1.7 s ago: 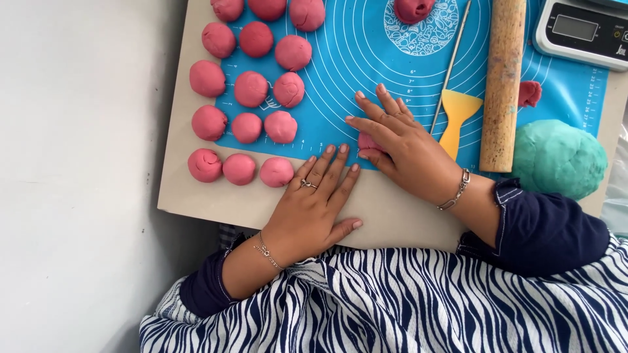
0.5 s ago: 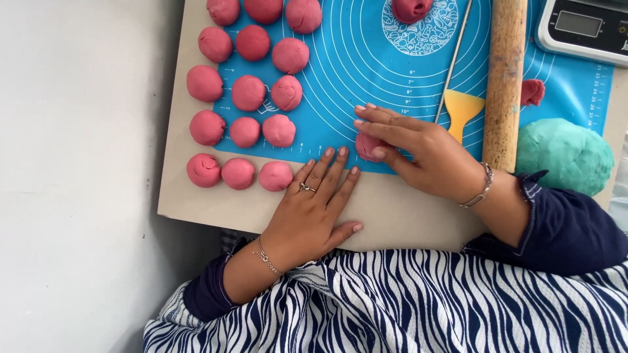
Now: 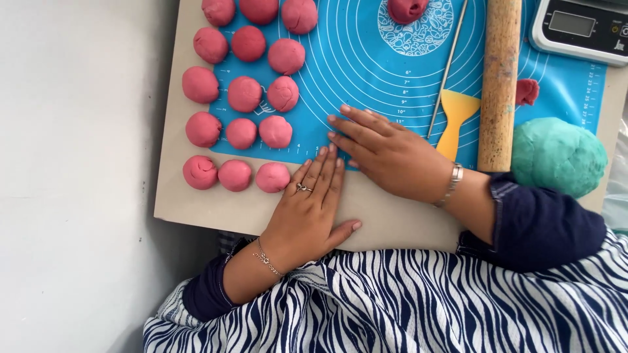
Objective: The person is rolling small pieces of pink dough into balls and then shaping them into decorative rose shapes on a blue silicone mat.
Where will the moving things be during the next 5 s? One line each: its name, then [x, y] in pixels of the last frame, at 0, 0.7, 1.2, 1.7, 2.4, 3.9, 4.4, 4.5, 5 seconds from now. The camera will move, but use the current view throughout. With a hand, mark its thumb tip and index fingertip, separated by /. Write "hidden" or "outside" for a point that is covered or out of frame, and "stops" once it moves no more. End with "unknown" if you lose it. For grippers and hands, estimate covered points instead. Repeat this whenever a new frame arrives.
light pink dough ball: [367, 145] [372, 141] [375, 139] hidden hidden outside stops
darker pink dough lump: [406, 8] [406, 8] [406, 8] [406, 8] [406, 8] outside [391, 93] [381, 144] [406, 128]
left hand: [362, 224]/[345, 164] [363, 224]/[338, 161] [363, 219]/[341, 158] [364, 222]/[339, 159] [362, 222]/[339, 158] [362, 220]/[339, 159] [361, 222]/[340, 161] [357, 218]/[352, 176] [456, 142]/[443, 80]
right hand: [347, 161]/[333, 137] [361, 158]/[347, 124] [387, 130]/[375, 112] [358, 133]/[345, 102] [370, 150]/[361, 126] [406, 0]/outside [387, 108]/[383, 71] [374, 160]/[374, 128] [408, 143]/[401, 138]

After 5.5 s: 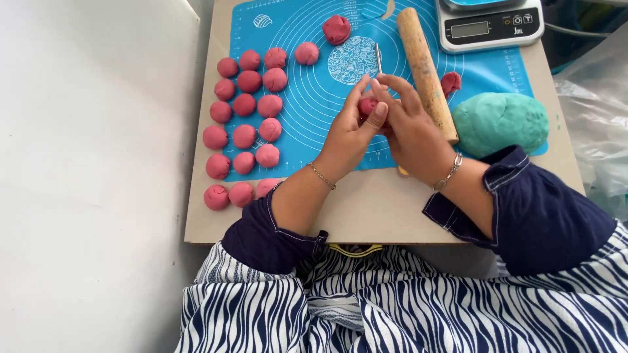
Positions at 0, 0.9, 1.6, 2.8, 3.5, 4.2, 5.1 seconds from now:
darker pink dough lump: [369, 107] [389, 128] [379, 113] [351, 106] [373, 132] [383, 131] [363, 116]
left hand: [379, 107]/[364, 76] [401, 126]/[397, 131] [395, 125]/[389, 89] [371, 101]/[373, 102] [369, 101]/[384, 106] [394, 121]/[391, 132] [371, 98]/[379, 108]
right hand: [380, 119]/[375, 83] [379, 138]/[369, 105] [377, 142]/[379, 81] [356, 159]/[369, 89] [357, 153]/[368, 87] [358, 140]/[365, 103] [360, 151]/[374, 83]

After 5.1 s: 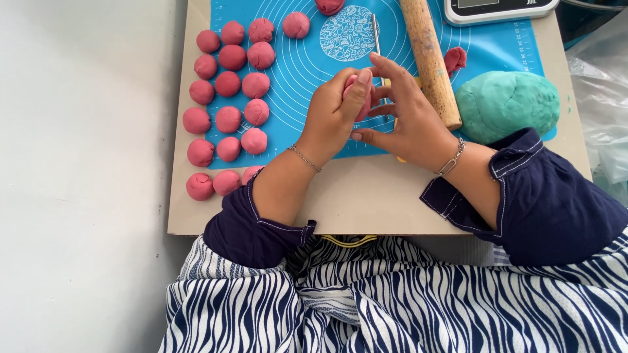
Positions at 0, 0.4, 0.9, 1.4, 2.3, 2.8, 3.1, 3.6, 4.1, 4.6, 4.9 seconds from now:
darker pink dough lump: [357, 97] [349, 102] [379, 97] [389, 94] [395, 116] [380, 92] [361, 83] [353, 90] [349, 95] [347, 98] [346, 115]
left hand: [366, 77]/[375, 88] [347, 65]/[360, 91] [387, 102]/[383, 71] [366, 80]/[380, 84] [374, 100]/[374, 101] [376, 93]/[381, 65] [363, 83]/[365, 51] [349, 67]/[365, 78] [363, 75]/[372, 91] [361, 72]/[370, 97] [355, 73]/[352, 113]
right hand: [353, 137]/[370, 59] [351, 139]/[363, 67] [363, 140]/[379, 53] [364, 105]/[376, 60] [366, 110]/[386, 118] [387, 111]/[378, 50] [376, 125]/[369, 58] [355, 125]/[373, 51] [361, 126]/[376, 54] [361, 120]/[360, 66] [357, 122]/[349, 76]

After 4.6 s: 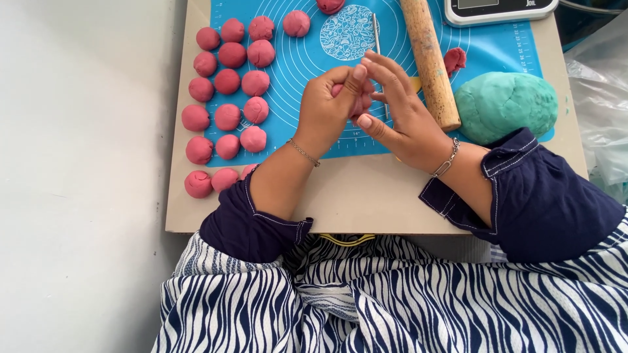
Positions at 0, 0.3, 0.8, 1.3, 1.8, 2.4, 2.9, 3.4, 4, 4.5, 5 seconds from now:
darker pink dough lump: [347, 96] [346, 112] [353, 90] [352, 103] [373, 84] [388, 100] [380, 82] [348, 87] [359, 109] [351, 114] [373, 105]
left hand: [362, 69]/[370, 95] [356, 70]/[352, 111] [379, 84]/[381, 74] [375, 80]/[366, 108] [377, 90]/[384, 70] [374, 90]/[385, 44] [382, 92]/[376, 50] [343, 70]/[361, 71] [369, 73]/[368, 102] [352, 67]/[370, 73] [395, 112]/[389, 95]
right hand: [361, 117]/[361, 64] [358, 120]/[350, 73] [375, 100]/[371, 56] [376, 98]/[366, 62] [379, 89]/[361, 63] [376, 94]/[366, 86] [387, 91]/[373, 51] [366, 123]/[349, 74] [347, 134]/[370, 53] [343, 146]/[359, 60] [356, 118]/[375, 49]

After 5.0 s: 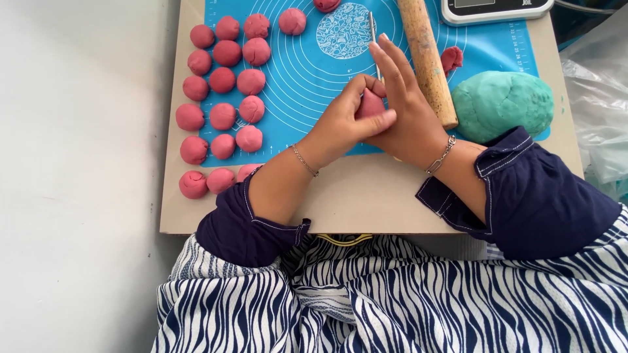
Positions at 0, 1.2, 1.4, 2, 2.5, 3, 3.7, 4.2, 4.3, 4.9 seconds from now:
darker pink dough lump: [370, 106] [354, 116] [345, 118] [364, 94] [357, 91] [335, 84] [343, 86] [348, 87] [346, 87] [332, 91]
left hand: [392, 113]/[386, 95] [357, 84]/[365, 56] [349, 67]/[365, 65] [387, 98]/[378, 75] [374, 80]/[367, 87] [357, 76]/[357, 67] [350, 62]/[342, 108] [374, 94]/[360, 78] [372, 92]/[359, 79] [353, 68]/[359, 94]
right hand: [353, 119]/[372, 50] [343, 141]/[362, 61] [338, 148]/[352, 68] [363, 114]/[371, 60] [350, 121]/[362, 65] [353, 120]/[356, 75] [349, 125]/[357, 76] [361, 112]/[369, 71] [359, 113]/[369, 74] [345, 156]/[349, 76]

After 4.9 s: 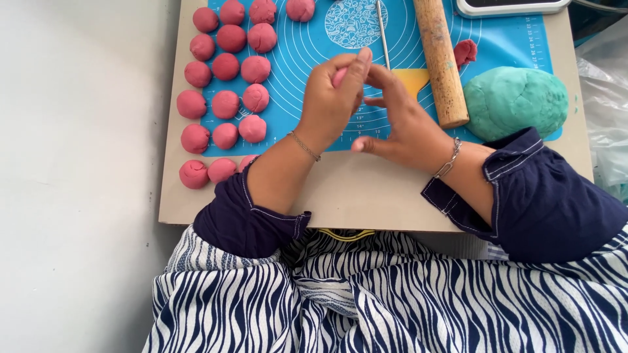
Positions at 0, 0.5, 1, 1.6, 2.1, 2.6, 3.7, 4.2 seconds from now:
darker pink dough lump: [342, 79] [392, 105] [394, 119] [384, 85] [391, 71] [389, 79] [386, 86] [381, 73]
left hand: [367, 56]/[370, 84] [374, 87]/[389, 26] [364, 65]/[366, 68] [358, 71]/[361, 65] [372, 67]/[382, 66] [368, 64]/[360, 95] [377, 67]/[379, 94] [391, 85]/[396, 71]
right hand: [353, 148]/[361, 65] [371, 93]/[370, 100] [362, 113]/[396, 130] [365, 103]/[372, 57] [383, 91]/[387, 48] [389, 83]/[377, 69] [388, 79]/[379, 79] [385, 85]/[390, 35]

